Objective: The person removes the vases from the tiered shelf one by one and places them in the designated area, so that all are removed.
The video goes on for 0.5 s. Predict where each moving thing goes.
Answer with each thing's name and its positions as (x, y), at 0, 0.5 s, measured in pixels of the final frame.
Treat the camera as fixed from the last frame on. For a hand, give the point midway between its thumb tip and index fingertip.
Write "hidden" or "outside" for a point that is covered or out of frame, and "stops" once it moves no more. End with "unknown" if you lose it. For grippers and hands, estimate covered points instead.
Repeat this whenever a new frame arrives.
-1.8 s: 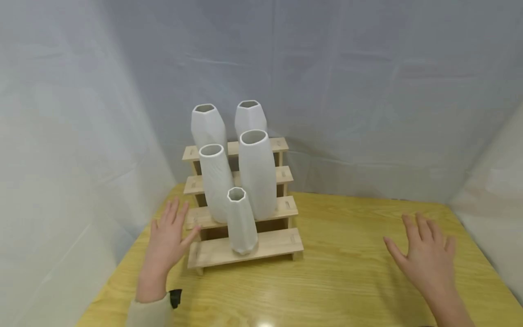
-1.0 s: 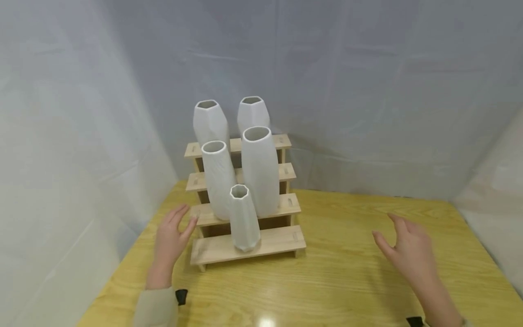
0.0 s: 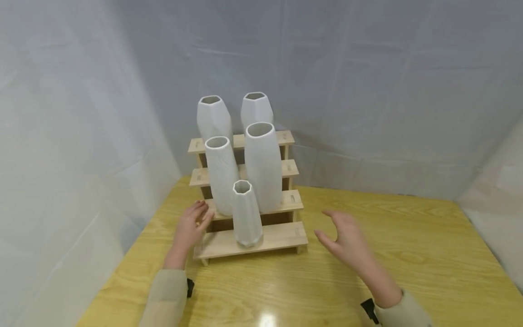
right hand: (311, 219) (288, 216)

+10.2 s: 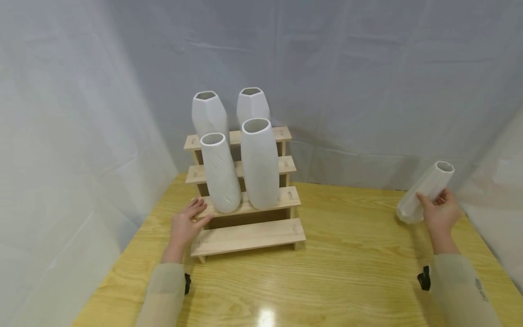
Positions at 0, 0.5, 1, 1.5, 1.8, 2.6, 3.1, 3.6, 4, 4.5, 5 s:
small white faceted vase: (425, 193) (428, 194) (432, 197) stops
right hand: (415, 190) (419, 191) (423, 194) (425, 195) (425, 195) (426, 196) (436, 195) (434, 197) (416, 196) (385, 191) (358, 188)

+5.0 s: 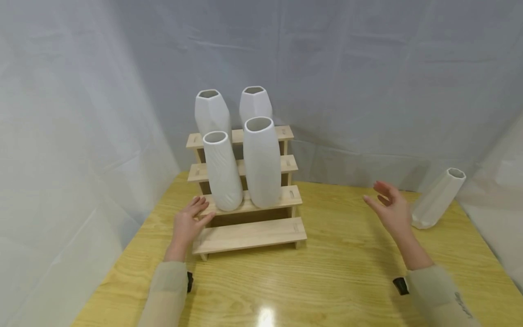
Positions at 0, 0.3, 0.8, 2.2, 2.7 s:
right hand: (360, 188) (345, 188) (324, 187) (280, 179) (271, 175)

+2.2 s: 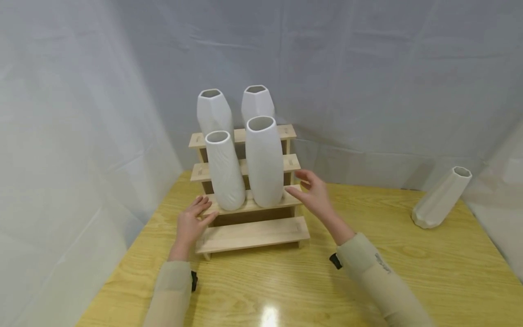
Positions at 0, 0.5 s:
right hand: (283, 179) (273, 174)

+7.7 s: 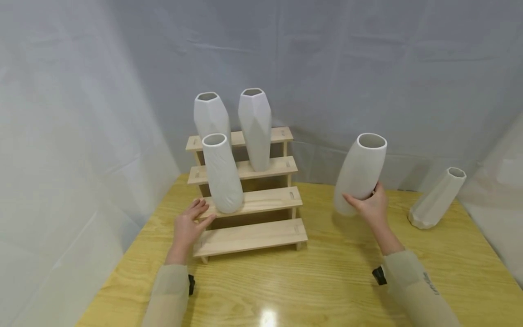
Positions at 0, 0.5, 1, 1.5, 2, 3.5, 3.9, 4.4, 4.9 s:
large white rounded vase: (360, 174) (371, 180) (384, 185) (393, 190) (400, 191) (405, 192) stops
right hand: (346, 186) (357, 190) (369, 194) (378, 198) (385, 200) (388, 201) (391, 200) (392, 200) (398, 198)

